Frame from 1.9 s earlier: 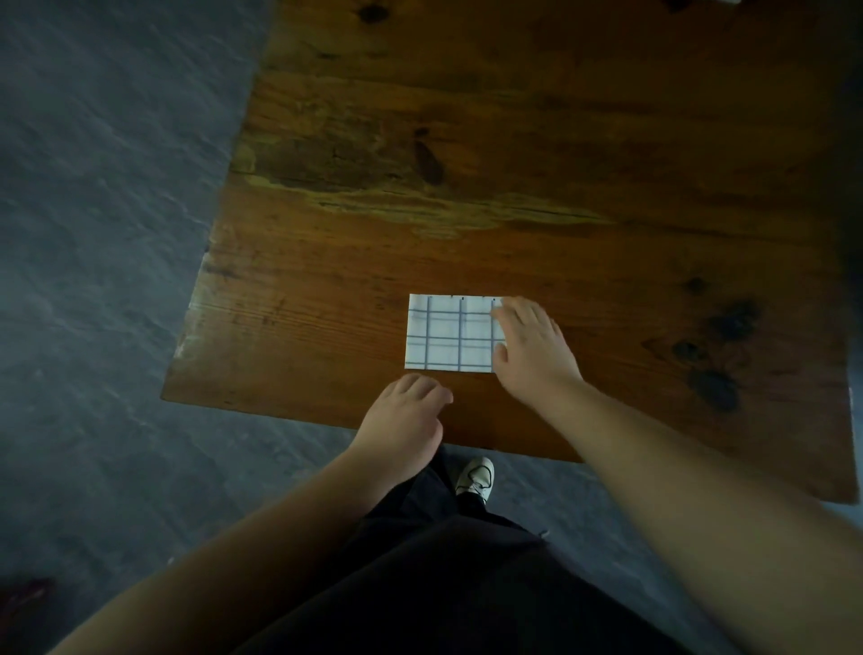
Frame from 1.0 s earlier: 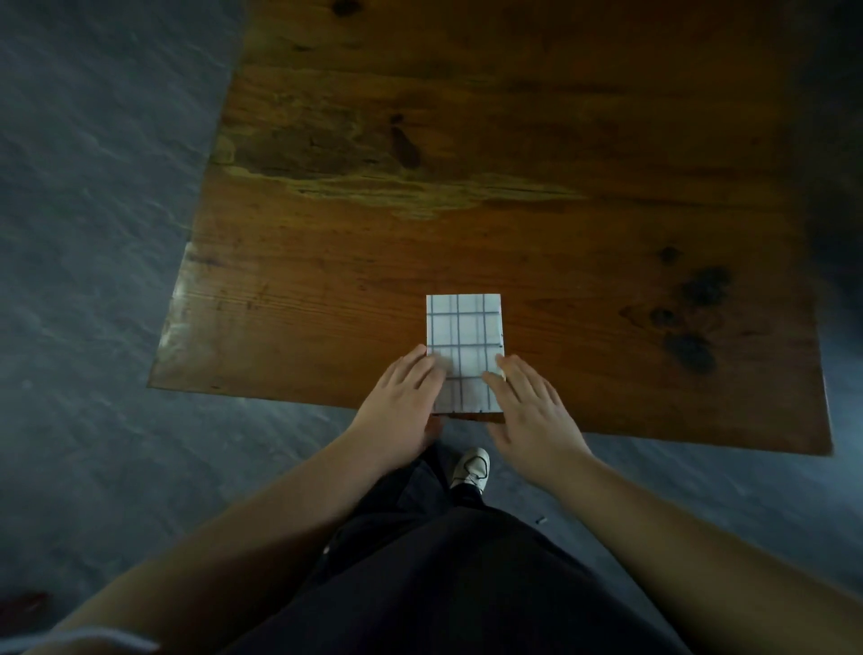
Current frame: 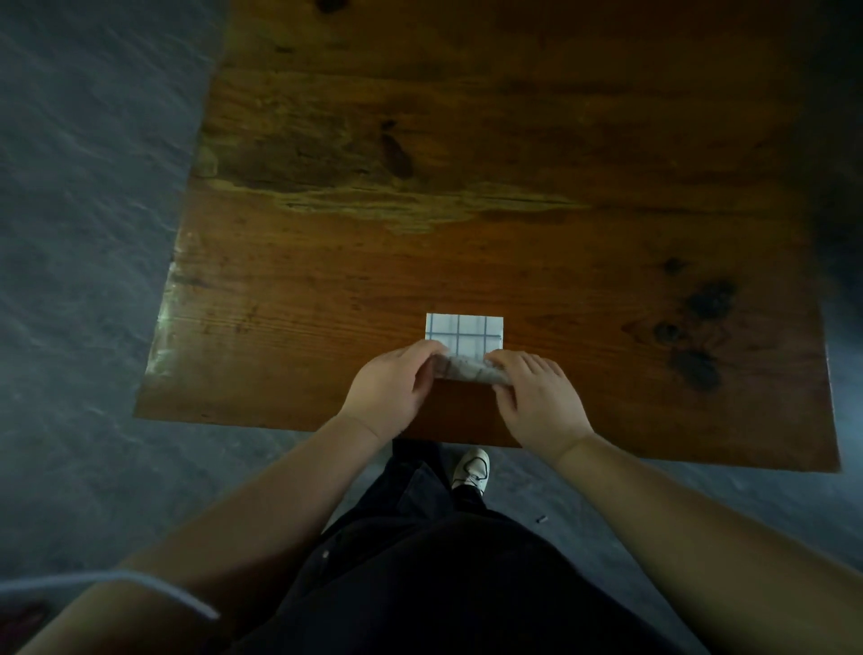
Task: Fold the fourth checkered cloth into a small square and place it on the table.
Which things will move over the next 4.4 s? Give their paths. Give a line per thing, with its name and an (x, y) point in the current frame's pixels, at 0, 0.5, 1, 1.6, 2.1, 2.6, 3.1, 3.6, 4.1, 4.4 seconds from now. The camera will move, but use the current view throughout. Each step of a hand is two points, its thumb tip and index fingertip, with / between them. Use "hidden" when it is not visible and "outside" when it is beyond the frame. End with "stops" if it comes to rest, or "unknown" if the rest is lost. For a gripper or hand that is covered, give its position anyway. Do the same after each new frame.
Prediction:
white checkered cloth: (464, 348) (465, 346) (467, 345) (472, 341) (471, 342) (471, 342) (471, 342) (467, 337) (471, 357) (535, 375)
left hand: (431, 364)/(443, 348) (429, 342)/(424, 329) (444, 406)/(448, 358) (466, 410)/(451, 361) (470, 414)/(467, 361) (457, 384)/(445, 332) (448, 365)/(443, 315) (430, 359)/(431, 312) (454, 363)/(424, 329) (514, 369)/(527, 373)
right hand: (497, 380)/(489, 353) (501, 343)/(506, 327) (474, 417)/(470, 368) (476, 413)/(483, 367) (477, 417)/(479, 366) (489, 391)/(499, 344) (485, 374)/(495, 327) (474, 355)/(464, 336) (500, 346)/(493, 335) (576, 391)/(559, 374)

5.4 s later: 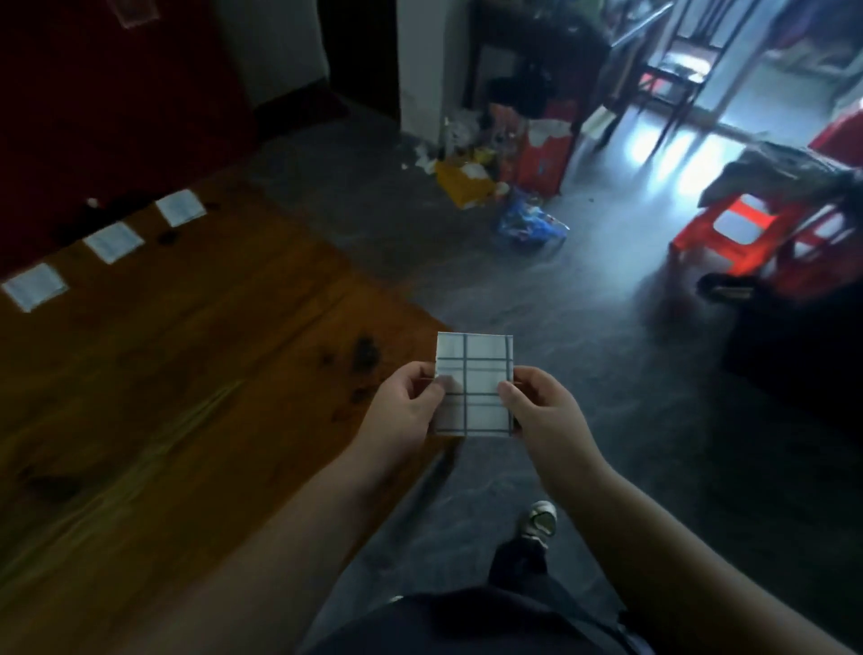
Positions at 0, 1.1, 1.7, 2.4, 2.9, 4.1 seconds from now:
white checkered cloth: (473, 384) (665, 155) (528, 48) outside outside outside
left hand: (447, 373)/(451, 372) (648, 148)/(650, 149) (514, 44)/(516, 44) outside outside outside
right hand: (502, 381)/(495, 373) (684, 156)/(684, 155) (545, 46)/(542, 46) outside outside outside

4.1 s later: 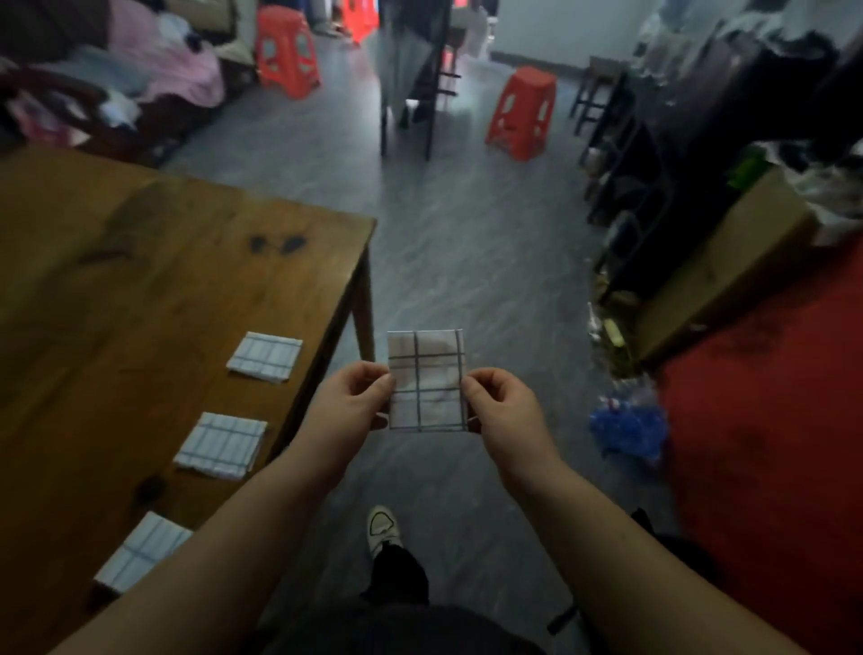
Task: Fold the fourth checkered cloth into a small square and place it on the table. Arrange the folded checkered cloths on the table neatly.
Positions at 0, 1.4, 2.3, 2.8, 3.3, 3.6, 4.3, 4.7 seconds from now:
white checkered cloth: (426, 381) (301, 264) (295, 266) stops
white checkered cloth: (264, 357) (264, 357) (264, 357) (264, 357) (264, 357) (267, 354) (253, 330) (252, 330)
left hand: (395, 374)/(403, 378) (283, 264)/(278, 270) (310, 270)/(294, 267) (307, 270)/(290, 267) (281, 326)/(257, 323) (293, 356)/(258, 351) (265, 343)/(243, 332) (270, 343)/(251, 335)
right hand: (464, 380)/(456, 387) (312, 248)/(311, 247) (321, 254)/(312, 255) (320, 253)/(307, 252) (305, 308)/(284, 306) (303, 336)/(281, 333) (283, 316)/(266, 315) (279, 314)/(263, 316)

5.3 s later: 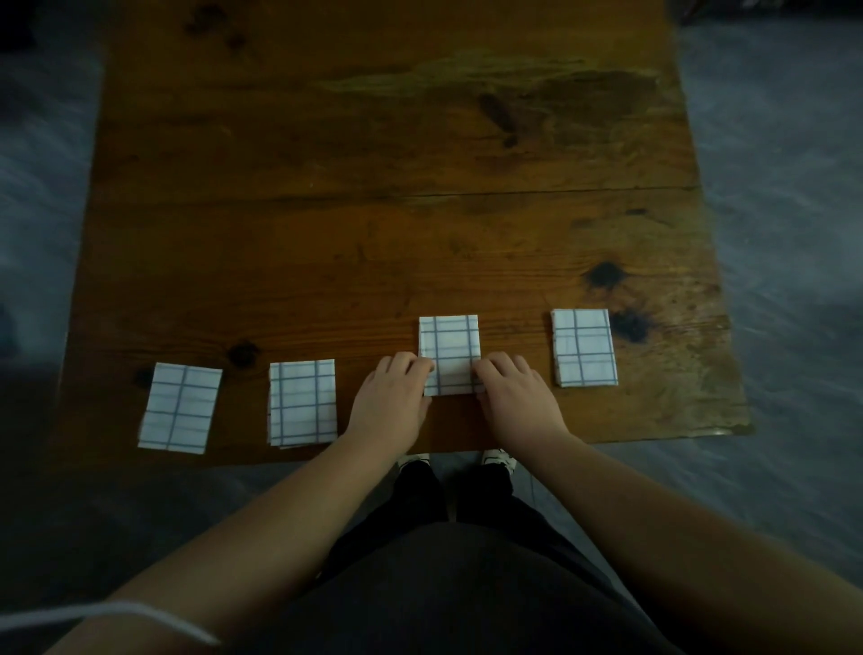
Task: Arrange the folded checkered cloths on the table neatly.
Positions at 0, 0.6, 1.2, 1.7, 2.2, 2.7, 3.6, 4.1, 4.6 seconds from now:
white checkered cloth: (302, 402) (302, 402) (303, 402) (320, 361) (326, 359) (322, 360) (314, 363) stops
white checkered cloth: (181, 408) (181, 408) (181, 408) (181, 408) (181, 408) (181, 408) (184, 405) (189, 404) (209, 375)
left hand: (431, 392)/(434, 357) (347, 413)/(342, 384) (282, 439)/(283, 398) (302, 398)/(306, 357) (305, 396)/(310, 356) (296, 398)/(302, 363) (162, 430)/(162, 403) (149, 452)/(148, 411) (168, 415)/(177, 382)
right hand: (479, 388)/(470, 366) (396, 420)/(381, 388) (314, 445)/(306, 399) (338, 396)/(332, 360) (344, 396)/(339, 362) (340, 399)/(335, 366) (204, 441)/(190, 402) (199, 452)/(180, 411) (218, 421)/(202, 385)

